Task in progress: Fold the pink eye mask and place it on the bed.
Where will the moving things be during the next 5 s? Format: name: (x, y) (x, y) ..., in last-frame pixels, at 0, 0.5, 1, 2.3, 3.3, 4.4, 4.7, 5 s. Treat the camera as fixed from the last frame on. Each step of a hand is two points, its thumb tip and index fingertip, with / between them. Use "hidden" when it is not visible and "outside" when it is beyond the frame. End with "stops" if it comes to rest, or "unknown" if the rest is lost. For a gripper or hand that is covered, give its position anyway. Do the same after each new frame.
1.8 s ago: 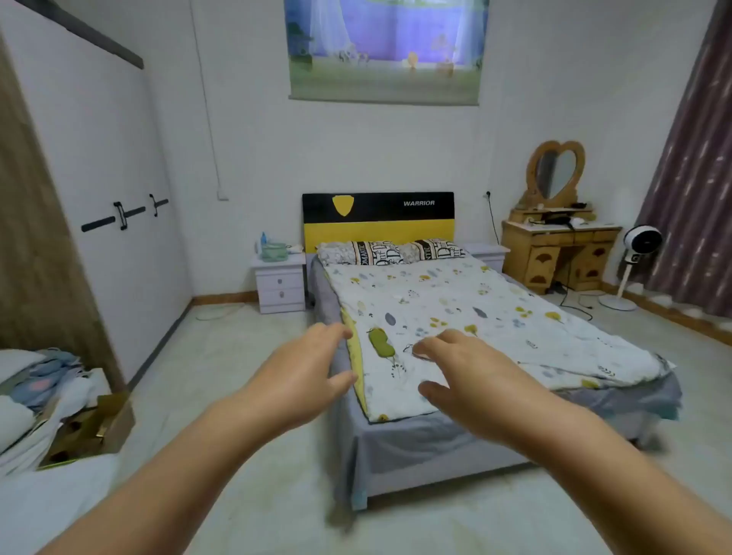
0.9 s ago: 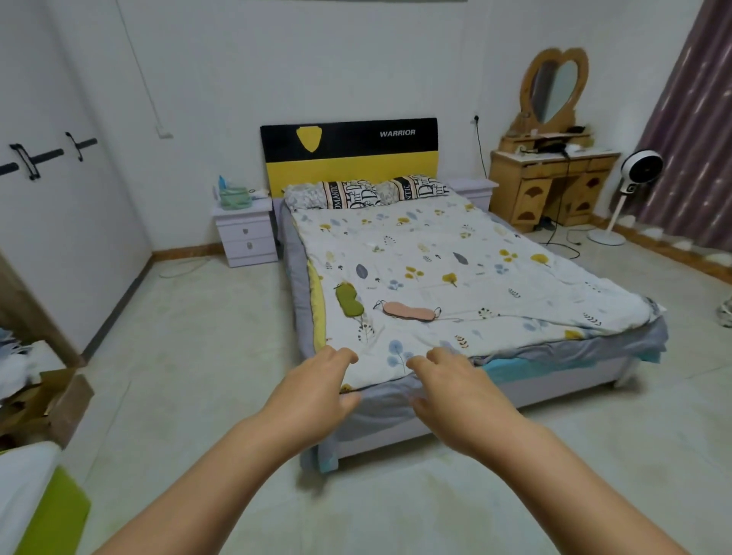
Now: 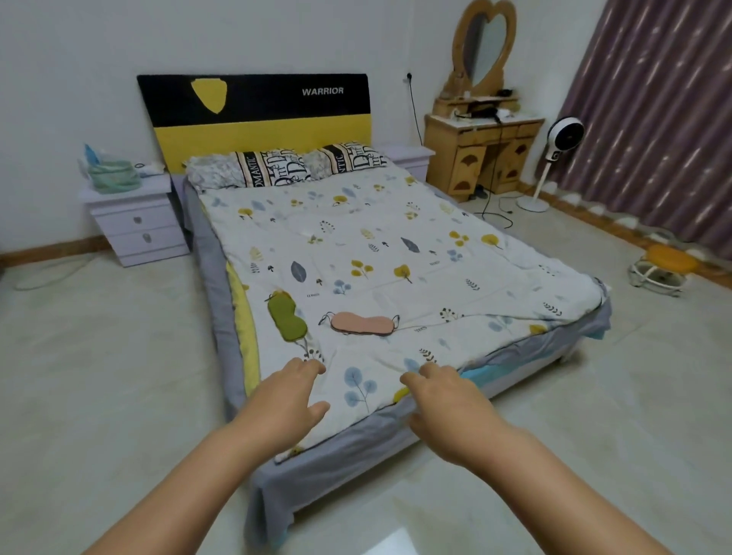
left hand: (332, 392)/(327, 357) (383, 314)/(375, 295) (360, 277)/(356, 266) (357, 316)/(357, 317) (360, 313)/(353, 307) (341, 315)/(339, 312) (367, 332)/(366, 327) (366, 326)/(362, 318)
right hand: (410, 405)/(403, 378) (433, 313)/(428, 297) (398, 276)/(395, 270) (386, 318)/(383, 315) (383, 303)/(384, 299) (374, 319)/(383, 306) (372, 324)/(375, 314) (373, 323)/(375, 313)

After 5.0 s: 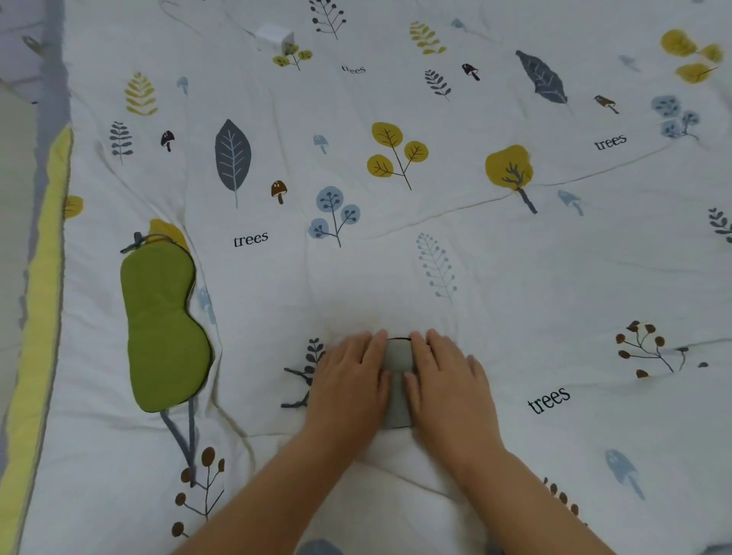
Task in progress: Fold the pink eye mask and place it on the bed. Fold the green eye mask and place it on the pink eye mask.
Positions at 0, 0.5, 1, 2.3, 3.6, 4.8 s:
pink eye mask with grey back: (397, 382) (415, 346) (436, 292) stops
green eye mask with beige back: (164, 325) (164, 325) (164, 325) (167, 325) (270, 375) (235, 393)
left hand: (383, 368)/(379, 327) (393, 331)/(380, 329) (415, 284)/(412, 248) (179, 376)/(140, 339) (250, 382)/(244, 339) (191, 383)/(194, 383)
right hand: (404, 365)/(416, 321) (436, 322)/(454, 332) (458, 282)/(480, 250) (259, 372)/(251, 367) (283, 381)/(288, 328) (257, 384)/(262, 366)

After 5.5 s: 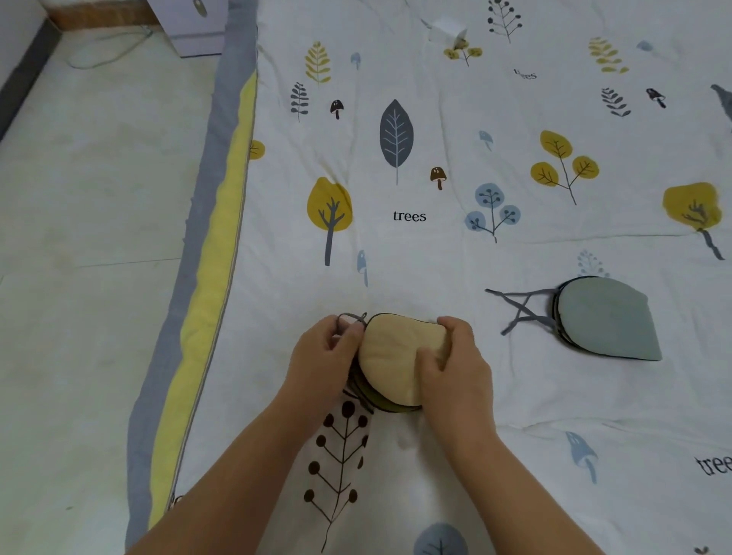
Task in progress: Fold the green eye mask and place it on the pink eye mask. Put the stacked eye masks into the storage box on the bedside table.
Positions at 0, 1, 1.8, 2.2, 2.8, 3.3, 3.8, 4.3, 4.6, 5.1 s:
pink eye mask with grey back: (605, 318) (605, 318) (605, 318) (605, 318) (596, 356) outside hidden hidden hidden hidden
green eye mask with beige back: (400, 362) (406, 377) (604, 327) (596, 323) (593, 367) outside hidden hidden hidden hidden
left hand: (357, 323)/(363, 343) (399, 349)/(387, 323) (582, 293)/(574, 281) (577, 291)/(562, 261) (582, 330)/(575, 303) (697, 347)/(684, 282) unknown
right hand: (427, 342)/(436, 310) (424, 350)/(429, 325) (633, 290)/(639, 282) (622, 290)/(647, 268) (607, 325)/(618, 318) outside unknown

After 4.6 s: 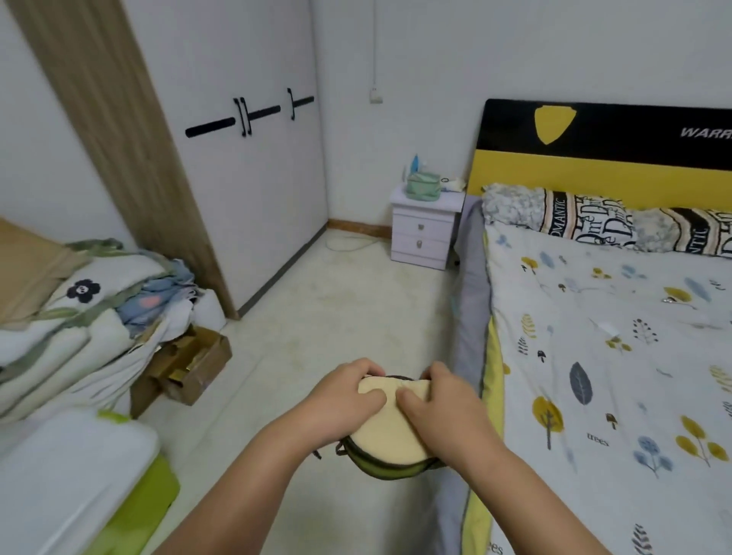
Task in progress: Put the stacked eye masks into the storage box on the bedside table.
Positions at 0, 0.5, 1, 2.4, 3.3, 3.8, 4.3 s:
pink eye mask with grey back: (391, 421) (301, 340) (289, 266) (335, 179) (366, 155) (391, 147) (401, 142)
green eye mask with beige back: (390, 428) (301, 346) (290, 270) (334, 182) (366, 158) (390, 150) (400, 144)
left hand: (379, 389)/(389, 371) (291, 314)/(302, 304) (283, 246)/(292, 241) (333, 168)/(340, 168) (366, 147)/(371, 149) (390, 140)/(394, 142) (401, 136)/(405, 139)
right hand: (398, 380)/(417, 380) (308, 307)/(325, 306) (297, 241)/(309, 243) (342, 165)/(350, 169) (371, 144)/(377, 147) (396, 138)/(400, 141) (406, 133)/(410, 136)

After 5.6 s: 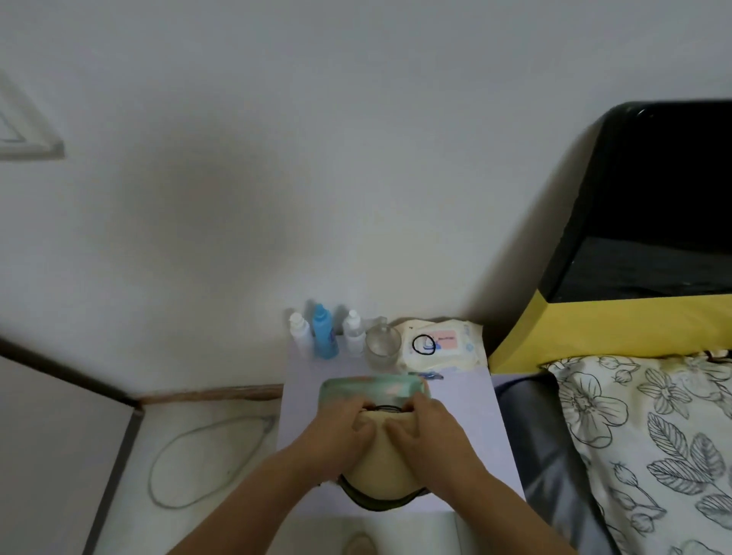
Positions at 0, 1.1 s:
pink eye mask with grey back: (383, 450) (374, 431)
green eye mask with beige back: (382, 460) (373, 441)
left hand: (373, 416)/(381, 401) (363, 415)/(366, 406)
right hand: (386, 414)/(400, 404) (375, 414)/(382, 401)

